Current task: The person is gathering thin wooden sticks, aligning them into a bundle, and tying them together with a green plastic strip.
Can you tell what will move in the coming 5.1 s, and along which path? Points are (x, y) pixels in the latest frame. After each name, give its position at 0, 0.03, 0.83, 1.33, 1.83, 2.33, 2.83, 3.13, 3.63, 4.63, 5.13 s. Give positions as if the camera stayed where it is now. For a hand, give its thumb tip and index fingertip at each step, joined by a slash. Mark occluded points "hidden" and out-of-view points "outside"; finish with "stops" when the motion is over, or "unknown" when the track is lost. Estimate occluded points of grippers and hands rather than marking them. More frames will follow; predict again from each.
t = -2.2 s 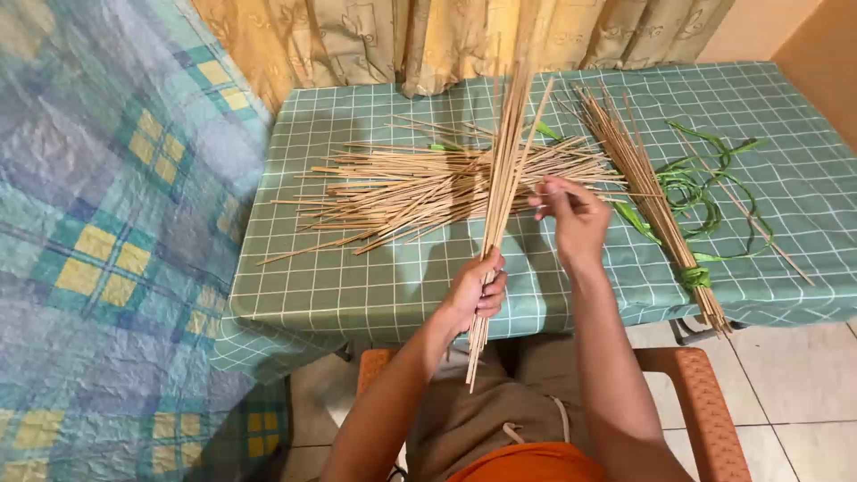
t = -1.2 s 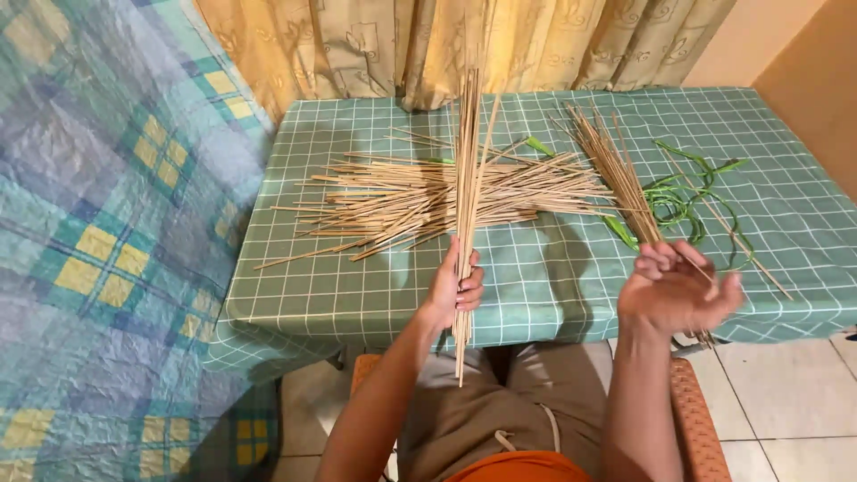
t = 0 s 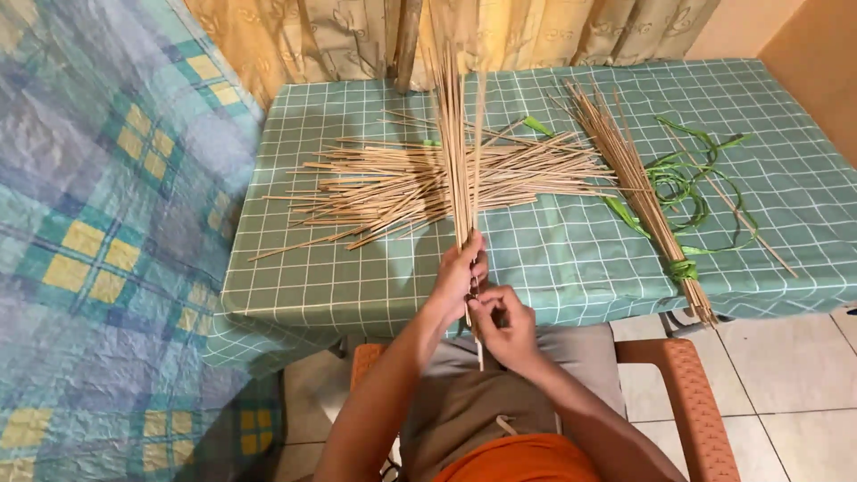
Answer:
bundle of thin wooden sticks: (461, 201) (460, 201) (441, 192) (473, 196) (469, 187) (473, 191) (463, 186) (456, 183) (473, 186) (487, 193) (483, 187)
thin wooden stick: hidden hidden hidden hidden hidden hidden (551, 169) (600, 159) (631, 165) (534, 240) (494, 207)
left hand: (477, 230)/(482, 251) (475, 230)/(482, 252) (461, 226)/(469, 252) (460, 231)/(488, 255) (461, 229)/(481, 255) (464, 230)/(484, 256) (455, 226)/(476, 252) (449, 223)/(471, 249) (460, 226)/(481, 254) (481, 241)/(488, 262) (501, 253)/(495, 260)
right hand: (474, 303)/(479, 301) (475, 304)/(479, 304) (482, 365)/(488, 303) (523, 249)/(518, 246) (527, 178)/(527, 173) (529, 182)/(527, 179) (565, 162)/(567, 157) (638, 149)/(682, 138) (680, 151)/(708, 140) (567, 173)/(579, 149) (508, 135)/(516, 111)

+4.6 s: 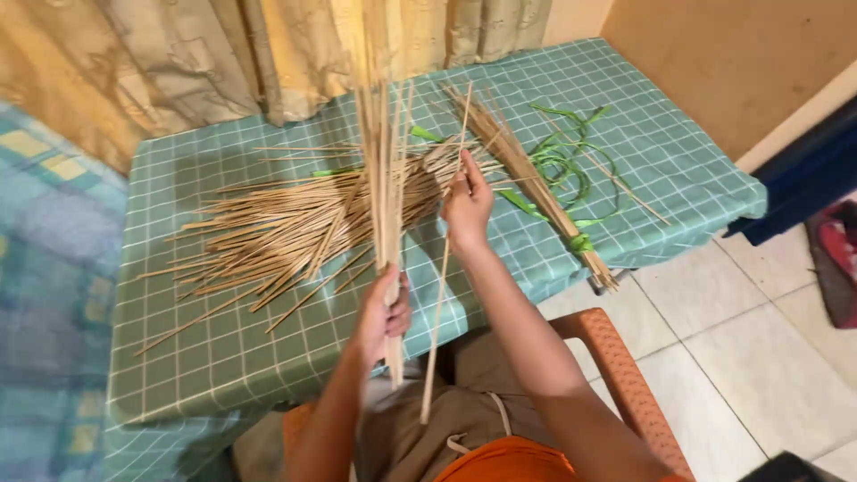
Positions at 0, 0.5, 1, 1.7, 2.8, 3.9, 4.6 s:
bundle of thin wooden sticks: (387, 214) (381, 210) (378, 205) (367, 200) (364, 205) (444, 214) (401, 202)
thin wooden stick: (447, 248) (397, 228) hidden hidden hidden hidden hidden
thin wooden stick: hidden hidden hidden (361, 261) (427, 264) (443, 220) hidden
left hand: (393, 265)/(406, 283) (414, 272)/(412, 280) (412, 273)/(411, 281) (365, 258)/(378, 249) (362, 255)/(382, 255) (441, 296)/(430, 306) (388, 261)/(416, 273)
right hand: (461, 177)/(465, 151) (393, 152)/(393, 127) (355, 237)/(365, 225) (408, 192)/(391, 200) (430, 229)/(436, 244) (421, 220)/(426, 219) (450, 205)/(427, 202)

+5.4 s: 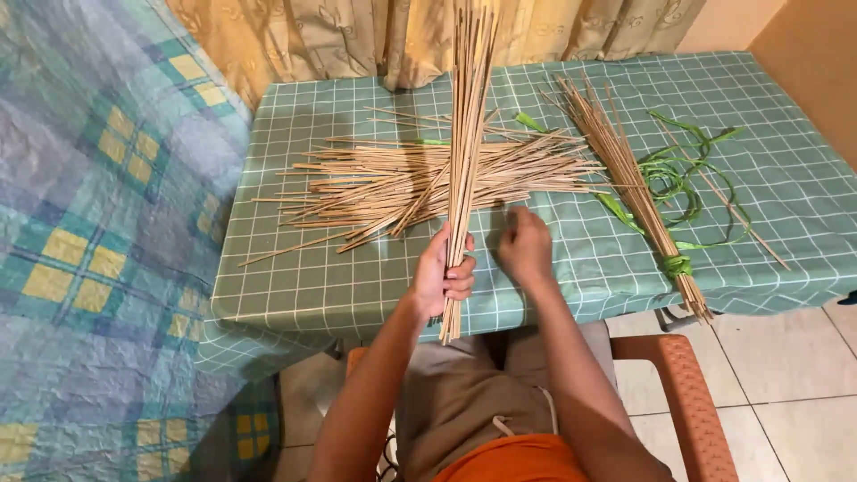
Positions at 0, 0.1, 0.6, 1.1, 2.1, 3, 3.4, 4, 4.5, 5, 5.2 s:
bundle of thin wooden sticks: (462, 174) (463, 174) (499, 187) (504, 189) (465, 179) (467, 176) (458, 175) (470, 182) (455, 191) (430, 200) (437, 196)
thin wooden stick: (514, 248) (532, 308) (554, 185) (531, 209) hidden hidden hidden hidden hidden hidden hidden
thin wooden stick: hidden hidden hidden hidden hidden (536, 185) (546, 197) (499, 222) (471, 230) hidden hidden
left hand: (445, 220)/(472, 246) (446, 221)/(471, 247) (517, 260)/(512, 269) (512, 264)/(508, 277) (450, 225)/(483, 234) (446, 223)/(482, 236) (434, 224)/(475, 237) (483, 238)/(490, 251) (474, 231)/(482, 249) (447, 221)/(458, 238) (455, 223)/(464, 243)
right hand: (507, 230)/(508, 215) (518, 227)/(523, 205) (537, 200)/(550, 193) (522, 205)/(542, 182) (506, 206)/(501, 197) (530, 195)/(520, 189) (533, 198)/(540, 193) (501, 205)/(504, 192) (475, 204)/(487, 174) (471, 387)/(472, 342) (474, 375)/(474, 337)

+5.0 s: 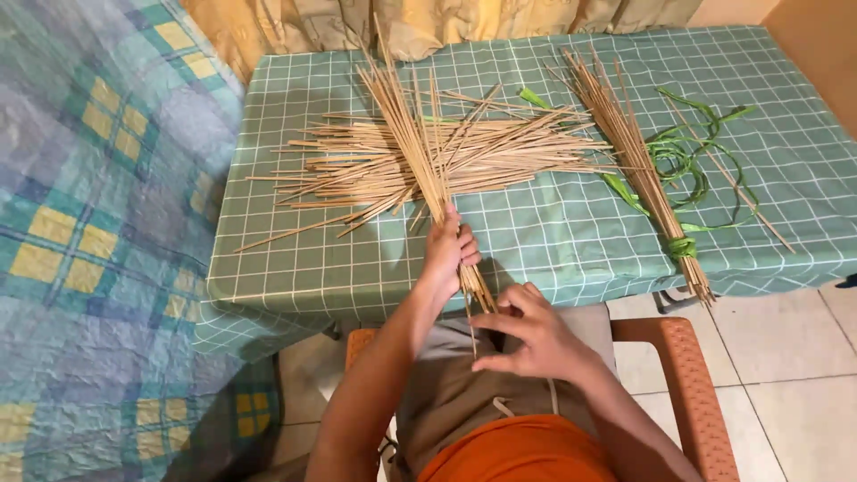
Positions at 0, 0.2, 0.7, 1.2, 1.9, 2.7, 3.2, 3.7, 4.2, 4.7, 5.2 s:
bundle of thin wooden sticks: (428, 181) (437, 176) (456, 191) (467, 187) (471, 175) (568, 165) (551, 154) (544, 160) (504, 153) (497, 147) (496, 149)
left hand: (446, 202)/(457, 220) (455, 204)/(463, 225) (483, 215)/(483, 236) (491, 223)/(489, 234) (462, 214)/(494, 231) (519, 249)/(532, 272) (503, 242)/(522, 273) (503, 235)/(521, 266) (479, 221)/(502, 248) stops
right hand: (470, 370)/(471, 326) (473, 358)/(473, 321) (493, 376)/(495, 303) (488, 347)/(496, 289) (484, 343)/(495, 268) (571, 114)/(560, 117) (546, 113)/(533, 135) (534, 99)/(528, 119) (677, 119)/(676, 119) (734, 185)/(752, 187) (731, 188)/(740, 193)

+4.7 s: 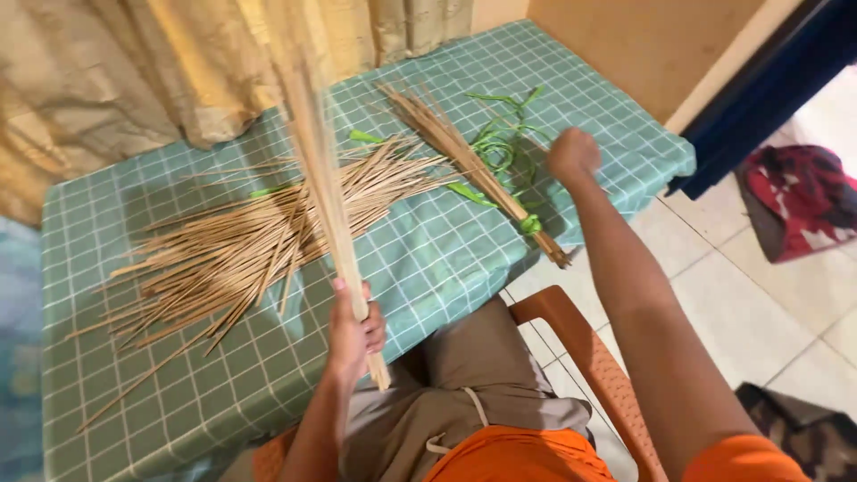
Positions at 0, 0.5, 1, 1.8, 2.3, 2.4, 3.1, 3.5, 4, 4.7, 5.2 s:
bundle of thin wooden sticks: (328, 201) (328, 204) (349, 202) (248, 224) (168, 332) (184, 347) (207, 341) (197, 342) (202, 351) (191, 356) (180, 374)
green plastic strip: (528, 163) (540, 156) (537, 146) (325, 150) (308, 214) (300, 218) (330, 266) (325, 274) (319, 271) (319, 308) (299, 312)
left hand: (334, 279)/(370, 295) (334, 277)/(371, 293) (351, 279)/(384, 297) (353, 289)/(350, 328) (255, 277)/(321, 277) (250, 277)/(319, 270) (282, 290)/(329, 289) (284, 285)/(329, 286) (283, 284)/(324, 288) (275, 281)/(316, 289) (263, 282)/(304, 287)
right hand: (552, 152)/(566, 148) (550, 156)/(559, 157) (519, 38)/(522, 53) (372, 168)/(370, 162) (378, 244)/(377, 228) (376, 247)/(374, 238) (344, 298)/(330, 271) (354, 290)/(351, 261) (360, 283)/(348, 269) (355, 304)/(367, 306) (349, 306)/(344, 300)

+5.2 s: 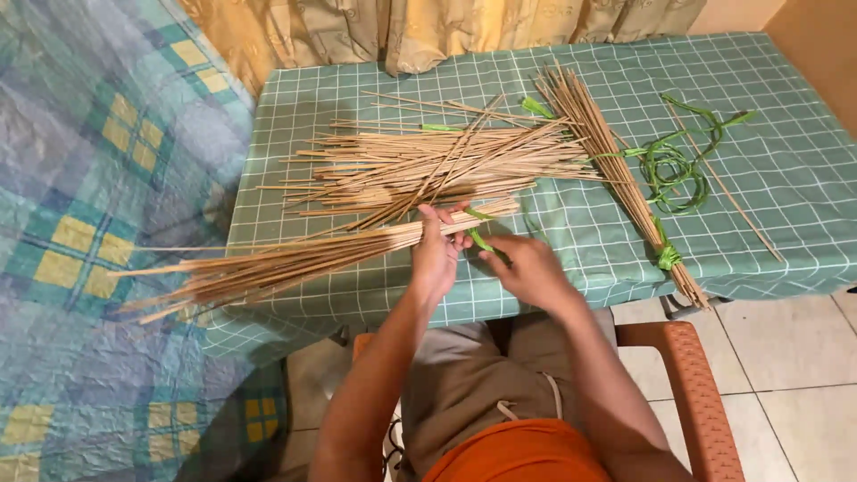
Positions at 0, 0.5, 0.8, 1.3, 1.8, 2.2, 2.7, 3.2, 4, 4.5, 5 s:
bundle of thin wooden sticks: (335, 249) (367, 227) (298, 231) (313, 221) (351, 198) (333, 217) (344, 197) (367, 194) (392, 209) (365, 191) (321, 199)
green plastic strip: (478, 233) (514, 238) (498, 208) (495, 183) (503, 208) (493, 180) (516, 217) (504, 200) (536, 243) (494, 170) (492, 188)
left hand: (419, 203)/(448, 222) (444, 211)/(479, 235) (440, 181)/(462, 210) (428, 161)/(460, 187) (443, 179)/(467, 207) (440, 163)/(462, 187) (471, 187)/(486, 216) (433, 168)/(459, 199) (479, 202)/(491, 238) (408, 148)/(443, 175) (430, 161)/(450, 189)
right hand: (485, 253)/(481, 246) (515, 215)/(509, 207) (528, 241)/(515, 225) (516, 217)/(500, 214) (529, 189)/(527, 183) (536, 192)/(524, 188) (532, 204)/(524, 203) (581, 148)/(574, 143) (628, 29)/outside (516, 250)/(509, 246) (570, 179)/(557, 177)

